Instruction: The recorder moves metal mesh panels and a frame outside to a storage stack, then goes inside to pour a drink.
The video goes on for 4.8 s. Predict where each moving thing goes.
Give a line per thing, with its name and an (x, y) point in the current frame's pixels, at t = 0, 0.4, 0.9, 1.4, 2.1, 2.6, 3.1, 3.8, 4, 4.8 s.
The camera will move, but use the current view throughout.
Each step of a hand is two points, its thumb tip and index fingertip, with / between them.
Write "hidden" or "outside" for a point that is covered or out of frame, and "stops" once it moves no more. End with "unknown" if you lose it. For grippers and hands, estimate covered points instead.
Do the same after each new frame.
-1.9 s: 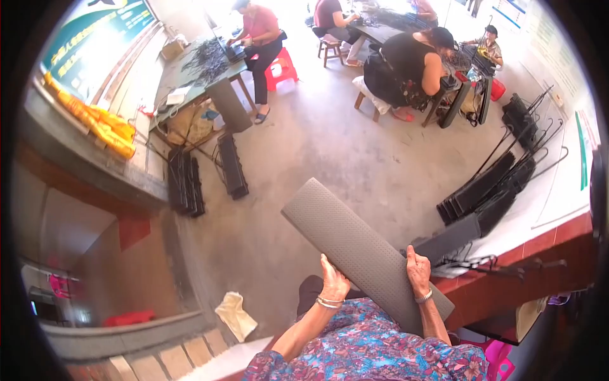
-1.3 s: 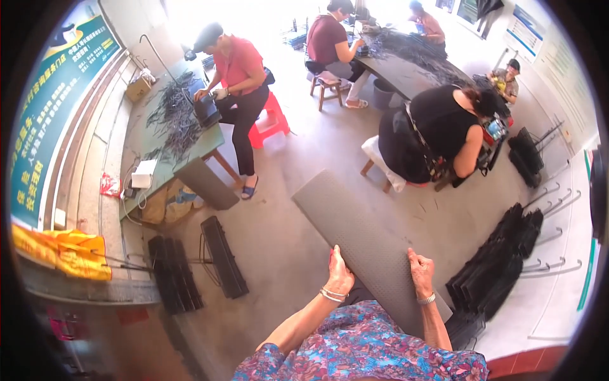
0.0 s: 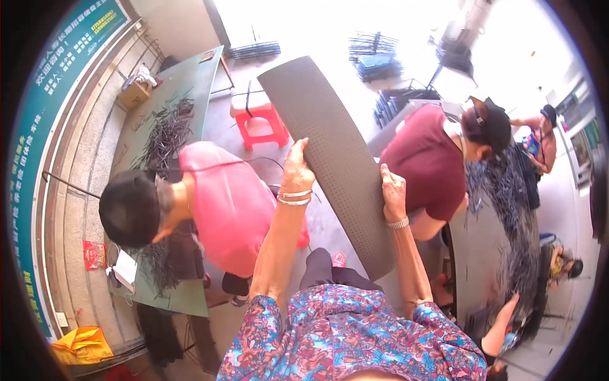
stack of grey perforated metal panels: (335, 157) (293, 89) (294, 51) (296, 34) (291, 19) (294, 16) (297, 31) (291, 42) stops
left hand: (302, 137)/(309, 136) (263, 90)/(269, 90) (272, 63)/(278, 63) (278, 49)/(286, 50) (279, 30)/(286, 33) (289, 28)/(294, 32) (293, 39)/(295, 43) (291, 49)/(293, 53) (291, 45)/(291, 51) (296, 26)/(294, 29)
right hand: (384, 165)/(384, 184) (329, 92)/(329, 106) (320, 51)/(326, 60) (313, 35)/(319, 39) (303, 21)/(308, 24) (308, 20)/(313, 22) (310, 34)/(314, 37) (306, 44)/(309, 47) (305, 45)/(310, 47) (317, 26)/(320, 28)

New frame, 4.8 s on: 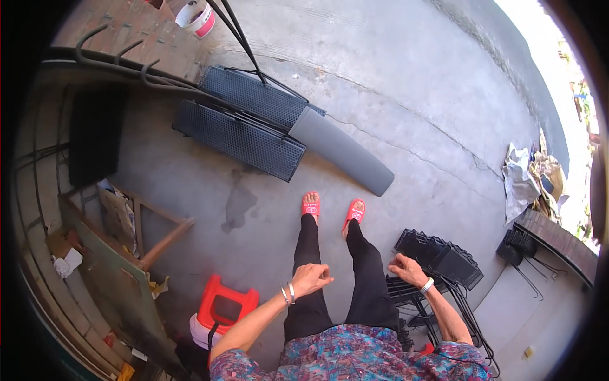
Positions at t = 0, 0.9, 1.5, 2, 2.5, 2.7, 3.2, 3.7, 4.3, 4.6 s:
grey perforated metal panel: hidden hidden hidden hidden hidden (345, 145) (357, 156) (351, 176) (328, 173) (321, 164)
left hand: (334, 279)/(325, 275) (238, 363)/(244, 357) (264, 259)/(262, 257) (324, 171)/(325, 168) (325, 152)/(323, 151) (323, 149)/(321, 149) (329, 151)/(331, 151) (320, 179)/(325, 183) (291, 177)/(298, 179) (276, 179)/(280, 181)
right hand: (390, 268)/(394, 266) (337, 334)/(340, 323) (326, 251)/(325, 253) (368, 174)/(361, 175) (369, 175)/(364, 176) (372, 176)/(366, 178) (387, 188)/(386, 185) (389, 206)/(389, 200) (364, 199)/(362, 192) (348, 191)/(343, 184)

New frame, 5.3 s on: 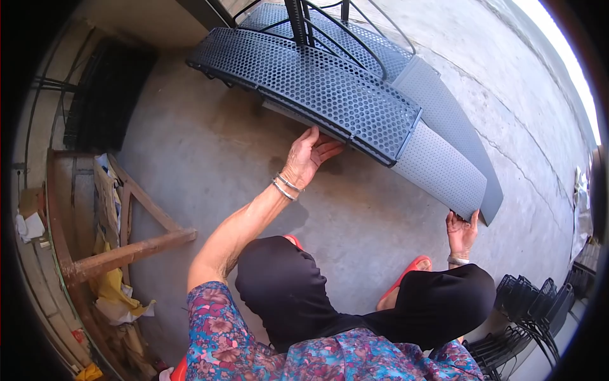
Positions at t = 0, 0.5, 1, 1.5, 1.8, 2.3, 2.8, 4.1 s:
grey perforated metal panel: (400, 143) (394, 144) (381, 135) (376, 138) (360, 131) (334, 112) (322, 104) (325, 99)
left hand: (316, 125)/(330, 126) (306, 117)/(324, 118) (282, 113)/(294, 110) (286, 107)/(297, 103) (280, 108)/(291, 105) (252, 91)/(260, 92) (243, 86)/(250, 84) (250, 91)/(262, 88)
right hand: (480, 211)/(470, 200) (472, 226)/(465, 215) (457, 214)/(446, 202) (453, 217)/(446, 203) (439, 203)/(431, 191) (424, 178)/(405, 175) (425, 167)/(409, 161) (402, 148)/(401, 169)

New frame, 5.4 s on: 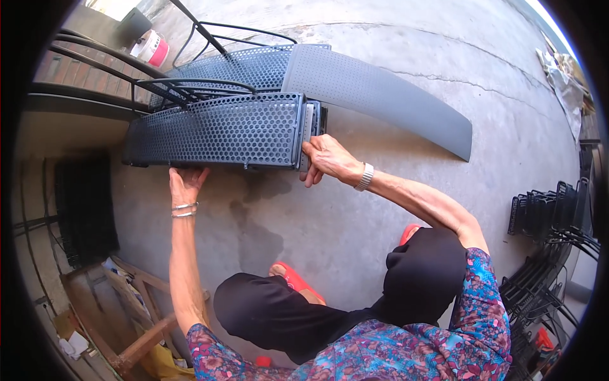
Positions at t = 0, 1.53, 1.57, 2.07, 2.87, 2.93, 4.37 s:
grey perforated metal panel: hidden hidden hidden (385, 92) (395, 98) (402, 102) (390, 159)
left hand: (176, 161)/(187, 155) (352, 101)/(353, 107) (355, 101)/(353, 106) (360, 95)/(358, 104) (369, 110)/(369, 118) (371, 115)/(376, 124) (346, 170)/(360, 173)
right hand: (305, 147)/(312, 164) (382, 81)/(384, 68) (382, 80)/(384, 69) (383, 77)/(385, 71) (394, 73)/(405, 76) (399, 78)/(410, 82) (445, 190)/(426, 205)

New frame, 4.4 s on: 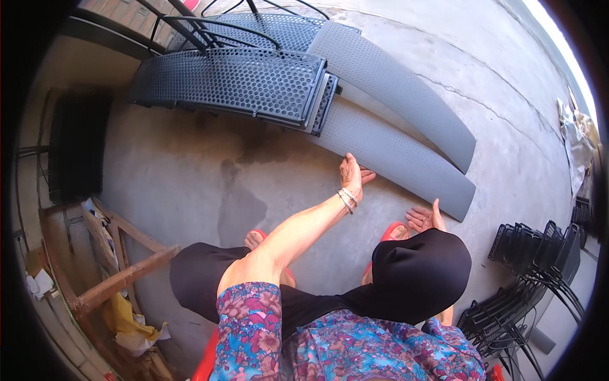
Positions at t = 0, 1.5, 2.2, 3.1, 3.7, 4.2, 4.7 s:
grey perforated metal panel: (392, 152) (334, 130) (338, 130) (341, 126) (318, 122) (301, 115) (275, 107)
left hand: (347, 152)/(360, 159) (267, 124)/(271, 118) (268, 122)/(273, 118) (267, 124)/(270, 117) (226, 119)/(231, 117) (200, 110)/(204, 104) (186, 108)/(189, 103)
right hand: (438, 197)/(417, 207) (405, 166)/(391, 162) (413, 168)/(402, 159) (423, 168)/(414, 158) (415, 157)/(399, 153) (395, 148)/(389, 145) (366, 136)/(360, 138)

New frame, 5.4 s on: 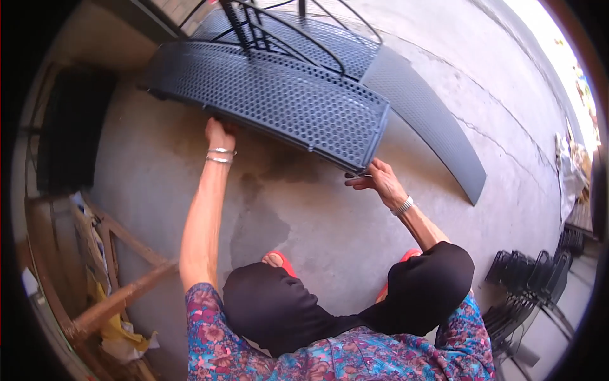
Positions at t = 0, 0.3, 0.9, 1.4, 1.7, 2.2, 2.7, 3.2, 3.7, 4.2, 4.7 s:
grey perforated metal panel: hidden hidden hidden (434, 118) (434, 118) (434, 120) (447, 152) (432, 207) (415, 189) (412, 183) (415, 184)
left hand: (212, 115)/(218, 113) (246, 154)/(253, 155) (407, 121)/(400, 127) (417, 112)/(410, 120) (420, 111)/(409, 117) (426, 122)/(423, 123) (435, 165)/(436, 174) (403, 200)/(407, 207) (382, 183)/(388, 183) (364, 173)/(374, 170) (367, 171)/(376, 170)
right hand: (367, 157)/(356, 161) (407, 148)/(409, 147) (437, 107)/(443, 104) (440, 107)/(441, 108) (442, 104)/(443, 105) (444, 101)/(444, 103) (461, 145)/(461, 144) (482, 212)/(481, 214) (473, 221)/(465, 224) (474, 225)/(472, 229) (473, 228)/(472, 229)

